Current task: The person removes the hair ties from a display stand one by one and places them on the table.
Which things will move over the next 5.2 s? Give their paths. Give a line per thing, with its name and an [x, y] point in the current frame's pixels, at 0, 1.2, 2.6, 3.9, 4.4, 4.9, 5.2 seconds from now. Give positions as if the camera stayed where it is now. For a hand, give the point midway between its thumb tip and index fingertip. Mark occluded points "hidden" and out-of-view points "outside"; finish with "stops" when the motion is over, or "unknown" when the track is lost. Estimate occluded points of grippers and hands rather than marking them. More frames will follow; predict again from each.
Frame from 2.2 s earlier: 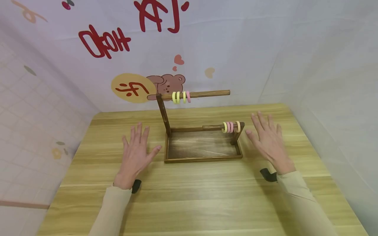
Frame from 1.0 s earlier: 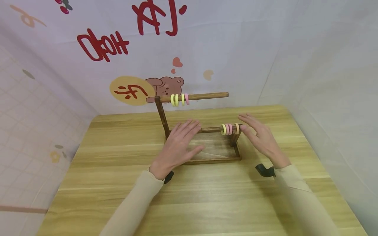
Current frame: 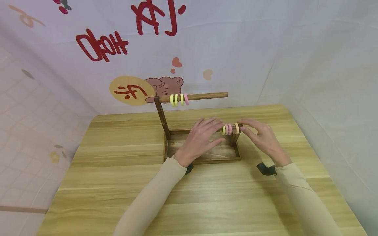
yellow hair tie: [224, 130] [224, 130] [210, 130] [193, 134] [188, 139] [184, 146] [181, 149]
left hand: [226, 132] [227, 132] [213, 131] [196, 134] [191, 140] [187, 147] [184, 150]

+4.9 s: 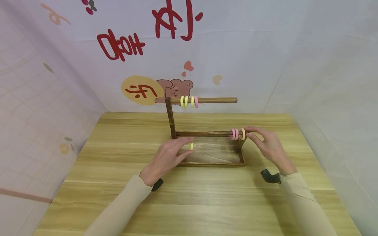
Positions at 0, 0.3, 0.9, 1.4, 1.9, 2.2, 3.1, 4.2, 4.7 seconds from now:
yellow hair tie: [191, 146] [189, 149] [181, 153] [175, 158] [174, 166] [173, 170] [175, 181] [179, 185] [179, 185]
left hand: [194, 148] [191, 150] [185, 155] [179, 161] [178, 169] [176, 173] [178, 183] [179, 187] [176, 181]

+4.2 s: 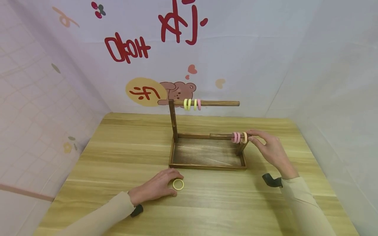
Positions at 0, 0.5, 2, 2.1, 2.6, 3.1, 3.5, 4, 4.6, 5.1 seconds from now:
left hand: [180, 188] [177, 182] [223, 151] [225, 149] [235, 143] [237, 139] [237, 141] [237, 140] [235, 139] [233, 138]

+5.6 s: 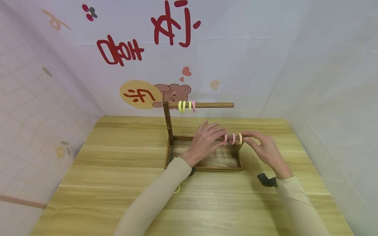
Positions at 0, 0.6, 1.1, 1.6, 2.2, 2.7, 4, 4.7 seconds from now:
pink hair tie: [226, 138] [223, 138] [222, 137] [221, 137] [220, 137] [217, 138] [212, 137] [208, 137]
left hand: [228, 139] [225, 139] [224, 138] [223, 139] [221, 139] [219, 139] [213, 139] [209, 139]

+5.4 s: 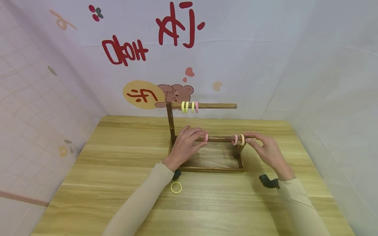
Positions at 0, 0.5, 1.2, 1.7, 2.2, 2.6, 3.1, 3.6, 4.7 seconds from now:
pink hair tie: [206, 138] [204, 138] [200, 140] [197, 143] [194, 150] [192, 159] [189, 173] [187, 182] [188, 190]
left hand: [207, 140] [206, 140] [202, 142] [199, 145] [195, 152] [193, 162] [191, 177] [189, 184] [192, 191]

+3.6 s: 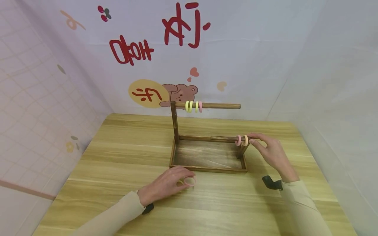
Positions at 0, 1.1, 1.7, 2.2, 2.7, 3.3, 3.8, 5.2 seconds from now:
pink hair tie: [190, 181] [191, 189] stops
left hand: [192, 183] [194, 190] [197, 181] [212, 169] [224, 154] [236, 147] [241, 146] [243, 142]

